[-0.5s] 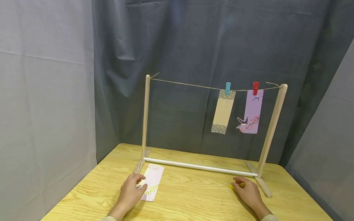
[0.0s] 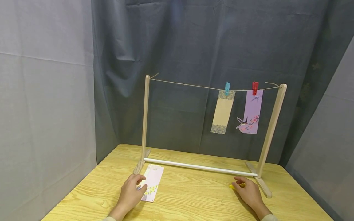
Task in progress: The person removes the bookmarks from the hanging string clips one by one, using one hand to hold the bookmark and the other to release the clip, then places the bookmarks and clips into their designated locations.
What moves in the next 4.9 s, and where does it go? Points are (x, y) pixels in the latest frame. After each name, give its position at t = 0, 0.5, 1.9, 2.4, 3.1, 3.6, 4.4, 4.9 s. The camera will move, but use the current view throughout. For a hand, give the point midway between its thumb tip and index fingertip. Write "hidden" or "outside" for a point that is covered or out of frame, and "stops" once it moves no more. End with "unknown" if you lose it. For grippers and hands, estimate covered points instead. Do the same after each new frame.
left hand: (154, 181) (154, 181) (154, 181) (155, 182) (158, 180) (163, 175) (174, 169) (182, 164)
right hand: (237, 178) (237, 178) (237, 178) (236, 177) (233, 174) (234, 169) (234, 165) (234, 163)

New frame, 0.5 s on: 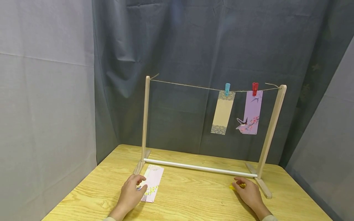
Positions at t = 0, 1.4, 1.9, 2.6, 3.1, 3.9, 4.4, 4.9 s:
left hand: (154, 181) (154, 182) (155, 182) (158, 180) (163, 176) (174, 170) (182, 164) (189, 153)
right hand: (237, 179) (237, 179) (236, 177) (233, 174) (234, 170) (234, 166) (234, 164) (236, 159)

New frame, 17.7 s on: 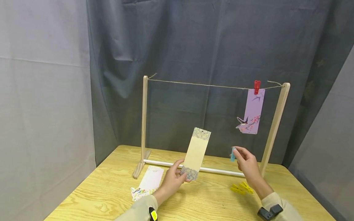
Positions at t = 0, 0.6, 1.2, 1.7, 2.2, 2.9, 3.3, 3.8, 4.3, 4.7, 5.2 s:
beige bookmark with patterned ends: (196, 154) (187, 158) (177, 163) (169, 164) (165, 163) (162, 166) (155, 167) (154, 173) (152, 175) (153, 177) (154, 180)
light blue clothespin: (233, 155) (236, 171) (239, 189) (240, 197) stops
left hand: (191, 165) (183, 169) (173, 174) (167, 176) (162, 176) (157, 176) (151, 178) (150, 183) (149, 184) (150, 186) (151, 188)
right hand: (236, 148) (237, 162) (238, 178) (238, 185) (238, 186) (239, 188) (238, 189) stops

